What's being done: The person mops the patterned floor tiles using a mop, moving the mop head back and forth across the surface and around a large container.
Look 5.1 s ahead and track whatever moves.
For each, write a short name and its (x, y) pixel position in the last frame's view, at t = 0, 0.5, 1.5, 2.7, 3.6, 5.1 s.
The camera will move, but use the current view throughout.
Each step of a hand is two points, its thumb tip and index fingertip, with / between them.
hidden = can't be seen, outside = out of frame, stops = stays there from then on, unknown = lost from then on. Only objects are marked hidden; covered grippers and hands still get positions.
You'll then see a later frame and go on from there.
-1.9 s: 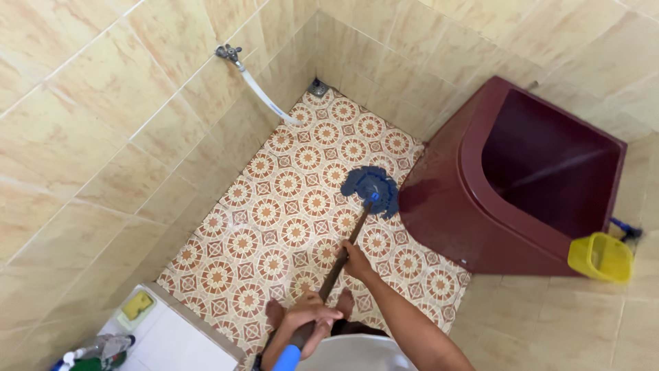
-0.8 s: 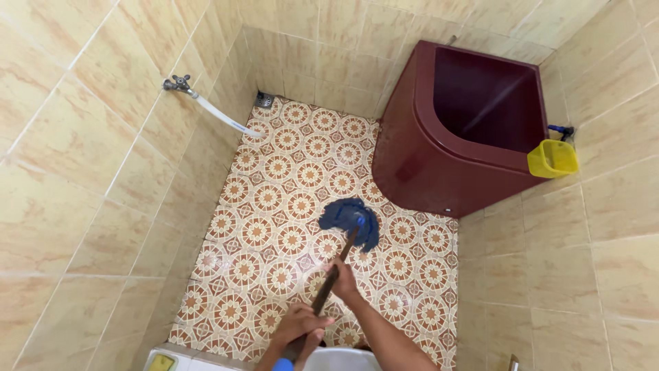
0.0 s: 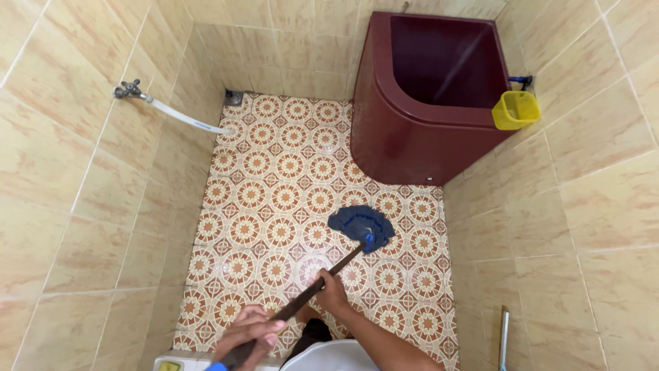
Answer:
mop with blue head and brown handle: (336, 268) (352, 250) (407, 237) (414, 259) (402, 268) (404, 246)
left hand: (279, 337)/(283, 324) (323, 333)/(326, 341) (385, 304)/(393, 303) (392, 280)/(403, 273) (360, 277)/(372, 263) (367, 294)/(372, 295)
right hand: (314, 285)/(315, 282) (335, 262)/(341, 260) (387, 245)/(389, 242) (383, 262)/(386, 266) (373, 276)/(376, 275) (381, 252)/(383, 251)

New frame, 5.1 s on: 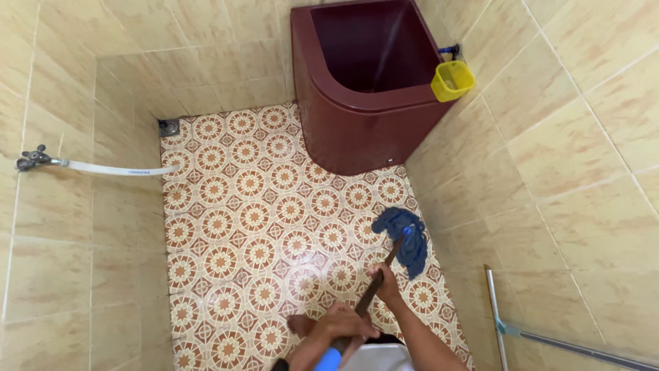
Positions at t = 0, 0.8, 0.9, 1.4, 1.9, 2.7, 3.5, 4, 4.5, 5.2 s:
mop with blue head and brown handle: (388, 261) (354, 232) (357, 233) (344, 228) (335, 233) (391, 209) (302, 284) (310, 271) (306, 272) (252, 334)
left hand: (365, 335)/(372, 336) (328, 293)/(333, 286) (335, 292)/(339, 286) (316, 305)/(320, 303) (302, 291)/(305, 291) (385, 277)/(393, 270) outside (314, 353)/(305, 355) outside/(307, 370) outside
right hand: (367, 267)/(369, 265) (340, 249)/(341, 245) (345, 248)/(345, 243) (330, 259)/(332, 248) (316, 253)/(322, 253) (381, 233)/(378, 225) (307, 309)/(306, 305) (316, 290)/(311, 288) (306, 289)/(308, 275) (266, 351)/(263, 344)

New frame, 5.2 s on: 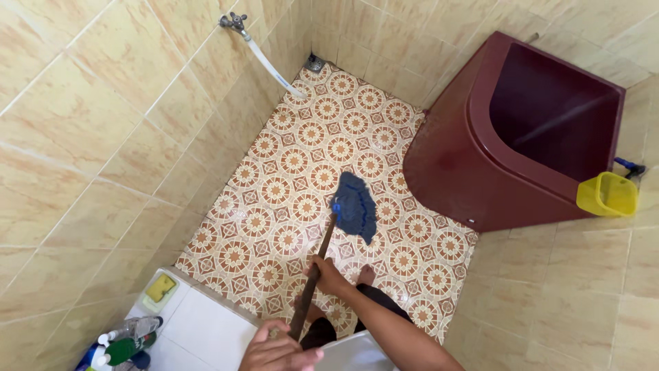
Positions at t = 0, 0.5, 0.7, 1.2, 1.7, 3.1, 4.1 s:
mop with blue head and brown handle: (321, 254) (357, 220) (377, 190) (378, 177) (340, 201) (388, 107) (336, 148)
left hand: (313, 359)/(317, 350) (333, 293)/(338, 285) (372, 254)/(378, 251) (370, 237)/(379, 230) (317, 264)/(322, 258) (386, 146)/(391, 137) (345, 176)/(343, 164)
right hand: (306, 272)/(308, 265) (345, 242)/(344, 231) (364, 210)/(365, 197) (359, 202)/(360, 191) (325, 226)/(325, 219) (375, 142)/(376, 119) (334, 186)/(333, 177)

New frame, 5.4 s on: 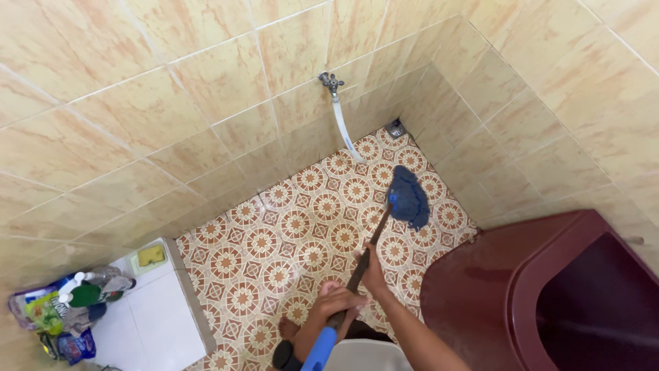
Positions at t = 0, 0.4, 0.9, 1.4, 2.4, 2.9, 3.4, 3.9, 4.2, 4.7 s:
mop with blue head and brown handle: (373, 241) (328, 265) (362, 226) (405, 176) (333, 247) (347, 219) (371, 186) (342, 234) (296, 274) (311, 262)
left hand: (359, 307)/(367, 302) (311, 350)/(318, 346) (354, 276)/(359, 272) (407, 216)/(414, 209) (328, 338)/(334, 327) (343, 287)/(344, 273) (382, 240)/(387, 233) (341, 321)/(347, 313) (287, 370)/(288, 363) (311, 346)/(310, 345)
right hand: (354, 256)/(360, 239) (315, 284)/(319, 280) (343, 244)/(345, 236) (390, 200)/(397, 175) (322, 260)/(324, 257) (340, 242)/(338, 235) (360, 211)/(366, 184) (332, 251)/(331, 240) (289, 292)/(297, 290) (307, 278)/(310, 274)

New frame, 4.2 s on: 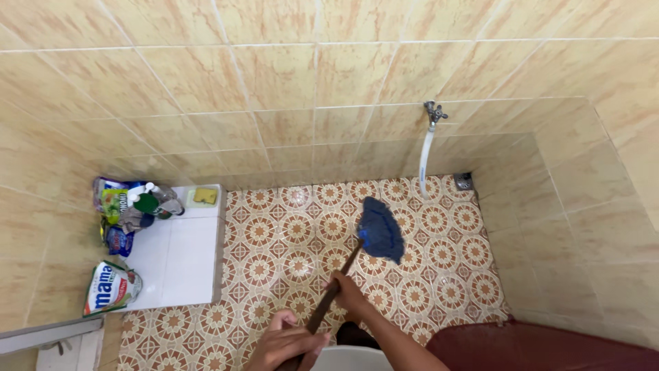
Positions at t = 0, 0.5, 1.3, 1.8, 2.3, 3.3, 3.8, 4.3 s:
mop with blue head and brown handle: (344, 270) (360, 266) (352, 258) (267, 290) (289, 265) (228, 263) (191, 275) (228, 252)
left hand: (319, 346)/(324, 339) (342, 336)/(343, 334) (330, 344)/(335, 342) outside (246, 350)/(245, 343) (178, 362)/(181, 364) (128, 363)/(114, 360) (165, 369)/(165, 367)
right hand: (323, 285)/(330, 286) (343, 280)/(347, 277) (336, 268)/(341, 260) (254, 306)/(263, 303) (284, 284)/(284, 274) (219, 282)/(224, 279) (171, 298)/(183, 298) (233, 268)/(239, 260)

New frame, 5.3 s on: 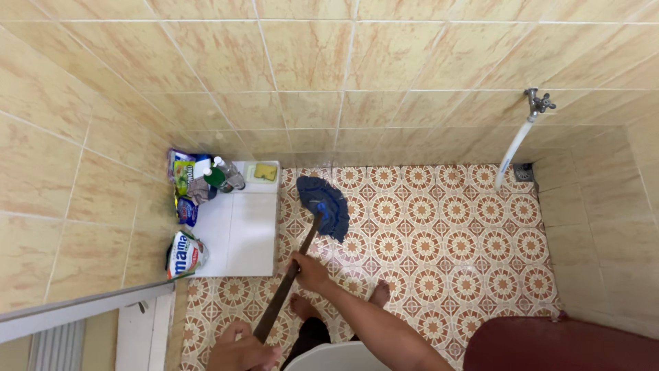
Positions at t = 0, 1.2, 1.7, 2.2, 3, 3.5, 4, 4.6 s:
mop with blue head and brown handle: (304, 249) (337, 256) (385, 242) (432, 225) (419, 229) (484, 214) (476, 219) (530, 208)
left hand: (272, 361)/(275, 357) (295, 337)/(299, 333) (366, 326)/(361, 320) (430, 308)/(439, 308) (416, 296)/(424, 294) (493, 285)/(500, 284) (465, 259)/(475, 249) (550, 271)/(569, 265)
right hand: (292, 270)/(291, 265) (307, 267)/(317, 269) (361, 257)/(364, 250) (403, 242)/(408, 233) (382, 241)/(387, 238) (450, 228)/(456, 219) (431, 230)/(434, 226) (485, 214)/(485, 217)

